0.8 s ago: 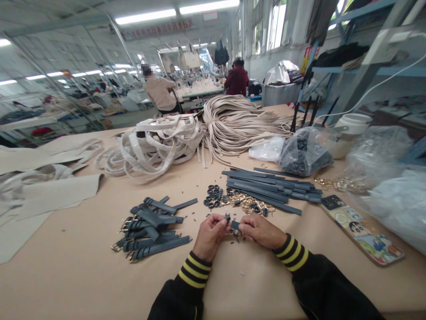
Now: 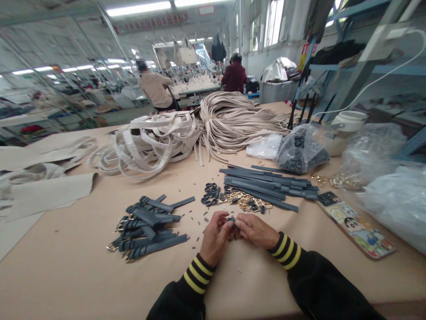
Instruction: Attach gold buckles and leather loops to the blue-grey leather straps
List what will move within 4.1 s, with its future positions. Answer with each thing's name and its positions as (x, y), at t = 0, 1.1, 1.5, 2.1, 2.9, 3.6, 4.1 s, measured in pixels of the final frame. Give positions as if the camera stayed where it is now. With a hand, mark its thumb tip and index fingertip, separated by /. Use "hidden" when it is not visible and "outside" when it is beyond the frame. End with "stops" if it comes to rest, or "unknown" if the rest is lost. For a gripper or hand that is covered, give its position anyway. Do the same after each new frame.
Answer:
blue-grey leather strap: (234, 221) (239, 212) (239, 212) (236, 222) (245, 205) (236, 224) (237, 224)
gold buckle: hidden (230, 225) (229, 220) (224, 214) (235, 254) (234, 242) (235, 237)
left hand: (231, 222)/(230, 219) (231, 227)/(234, 229) (232, 219)/(232, 223) (223, 213)/(225, 222) (229, 233)/(229, 236) (233, 239)/(235, 243) (235, 234)/(237, 236)
right hand: (236, 221)/(241, 232) (244, 216)/(243, 220) (243, 214)/(242, 219) (239, 223)/(233, 225) (246, 208)/(243, 208) (236, 230)/(236, 232) (236, 233)/(237, 236)

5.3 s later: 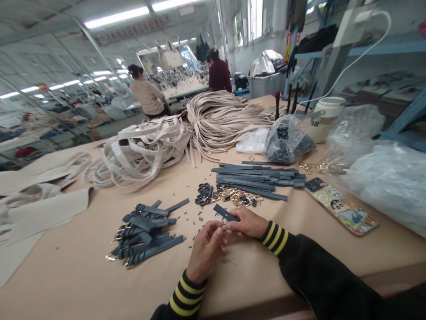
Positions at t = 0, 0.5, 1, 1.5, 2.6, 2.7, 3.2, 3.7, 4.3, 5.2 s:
blue-grey leather strap: (230, 217) (230, 218) (227, 225) (226, 229) (221, 222) (221, 223) (227, 228) (221, 223) (230, 241) (226, 230)
gold buckle: (224, 229) (220, 227) (214, 218) (219, 229) (223, 225) (224, 226) (222, 224) (224, 223) (225, 233) (215, 228)
left hand: (222, 228)/(225, 228) (218, 222)/(219, 220) (210, 217)/(211, 217) (217, 224)/(215, 225) (222, 224)/(223, 225) (223, 224)/(223, 226) (221, 221)/(222, 224) (222, 225)/(221, 226) (225, 238)/(227, 234) (219, 225)/(217, 227)
right hand: (226, 227)/(229, 230) (226, 225)/(226, 224) (225, 224)/(223, 227) (225, 228)/(224, 230) (227, 225)/(227, 226) (226, 225)/(227, 225) (224, 226)/(228, 223) (223, 224)/(231, 226) (227, 238)/(233, 237) (226, 230)/(233, 237)

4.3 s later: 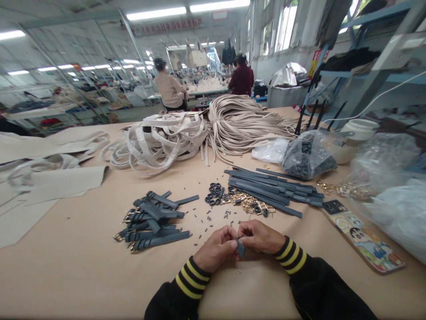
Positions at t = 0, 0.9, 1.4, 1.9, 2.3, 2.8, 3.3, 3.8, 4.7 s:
blue-grey leather strap: (240, 247) (236, 234) (242, 225) (235, 221) (234, 224) (234, 227) (231, 225) (231, 227) (246, 228)
gold buckle: (237, 238) (228, 231) (221, 225) (218, 222) (220, 224) (225, 228) (220, 226) (223, 225) (220, 227)
small leather loop: hidden hidden (234, 201) (239, 218) (236, 222) (235, 225) (233, 224) (229, 226) (235, 228)
left hand: (238, 243)/(237, 239) (231, 228)/(227, 230) (229, 220)/(227, 227) (226, 218)/(224, 224) (228, 221)/(225, 226) (231, 228)/(229, 233) stops
right hand: (237, 243)/(242, 243) (237, 235)/(243, 244) (238, 203)/(236, 203) (238, 219)/(243, 221) (233, 222)/(239, 227) (235, 224)/(241, 230) (231, 224)/(236, 224) (230, 228)/(232, 227) (249, 218)/(247, 215)

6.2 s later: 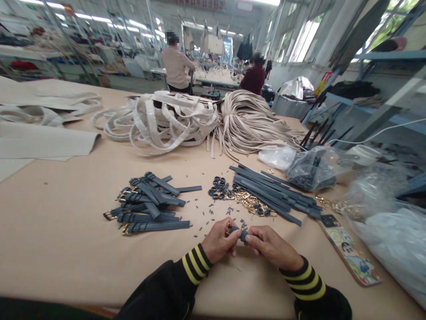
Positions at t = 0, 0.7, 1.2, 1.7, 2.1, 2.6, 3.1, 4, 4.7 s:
blue-grey leather strap: (244, 236) (245, 237) (244, 238) (235, 230) (162, 184) (175, 185) stops
blue-grey leather strap: hidden hidden hidden hidden (267, 188) (239, 203) (238, 223) (242, 220) (240, 220)
gold buckle: (231, 228) (237, 231) (236, 232) (227, 227) (142, 173) hidden hidden hidden hidden
small leather loop: (241, 234) (243, 236) (210, 215) (177, 194) (151, 177) (168, 175) stops
small leather loop: hidden hidden hidden hidden hidden hidden hidden (220, 195) (234, 214)
left hand: (244, 231)/(236, 233) (244, 234)/(239, 240) (244, 234)/(240, 241) (233, 227)/(228, 231) (152, 178)/(143, 188) (221, 196)/(221, 198) (232, 206)/(231, 212) (221, 201)/(221, 198) (235, 212)/(233, 219)

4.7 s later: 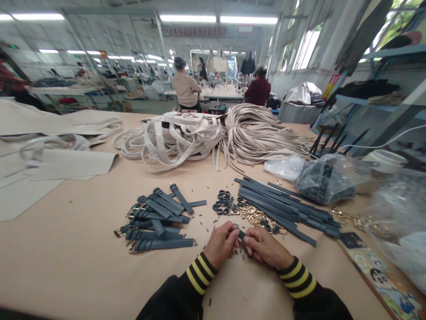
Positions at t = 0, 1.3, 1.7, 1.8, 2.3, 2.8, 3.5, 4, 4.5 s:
blue-grey leather strap: (245, 238) (244, 224) (243, 226) (243, 227) (241, 230) (247, 229) (256, 220) (253, 227) (256, 227)
gold buckle: hidden hidden hidden hidden hidden hidden (242, 210) (241, 221) (244, 228)
small leather loop: (238, 232) (242, 220) hidden hidden hidden hidden hidden hidden hidden
left hand: (239, 229)/(237, 237) (243, 223)/(238, 224) unknown

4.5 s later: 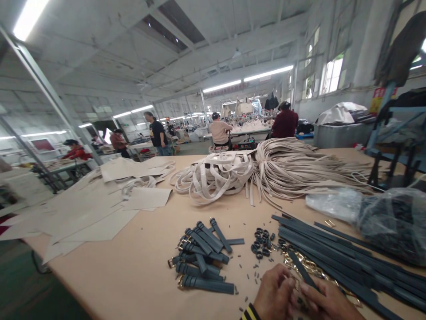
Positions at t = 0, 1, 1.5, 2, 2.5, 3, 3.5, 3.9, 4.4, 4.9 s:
blue-grey leather strap: (308, 279) (305, 288) (299, 284) (294, 279) (293, 277) (294, 282) (323, 315) (323, 314) (305, 295) (306, 312)
gold buckle: (293, 278) (293, 270) (281, 265) (298, 285) (298, 288) (297, 287) (300, 287) (298, 285) (301, 288) (302, 295)
left hand: (295, 278)/(296, 284) (295, 273)/(293, 274) (281, 263)/(278, 262) (302, 281)/(295, 279) (298, 280)/(296, 279) (295, 279)/(295, 284) (296, 280)/(292, 283) (297, 281)/(294, 283) (297, 280)/(300, 282) (304, 290)/(296, 297)
right hand: (297, 283)/(302, 300) (302, 277)/(299, 282) (303, 286)/(299, 288) (298, 283)/(301, 286) (298, 283)/(301, 288) (298, 287)/(303, 284) (301, 289)/(302, 286) (301, 287)/(303, 286) (302, 292)/(306, 295) (301, 299)/(304, 304)

